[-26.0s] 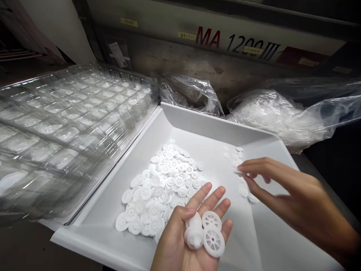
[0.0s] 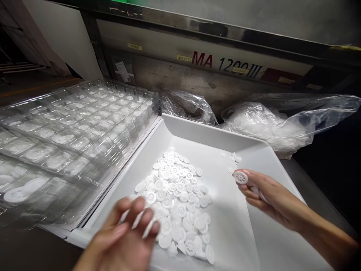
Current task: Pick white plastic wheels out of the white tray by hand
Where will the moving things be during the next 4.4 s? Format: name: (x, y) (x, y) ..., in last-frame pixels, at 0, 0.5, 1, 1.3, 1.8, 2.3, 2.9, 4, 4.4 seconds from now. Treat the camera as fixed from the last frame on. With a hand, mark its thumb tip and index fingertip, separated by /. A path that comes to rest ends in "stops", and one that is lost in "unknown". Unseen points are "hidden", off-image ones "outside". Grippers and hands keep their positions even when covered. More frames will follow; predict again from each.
handful of white plastic wheels: (243, 179) (206, 232) (217, 226) (220, 228) (219, 229) (222, 231) (222, 227) (215, 221) (214, 222)
right hand: (240, 172)/(238, 185) (208, 224)/(200, 225) (218, 213)/(215, 211) (221, 211)/(222, 213) (230, 224)/(237, 233) (241, 218)/(265, 236) (238, 205)/(231, 185) (227, 205)/(233, 169) (232, 199)/(230, 173)

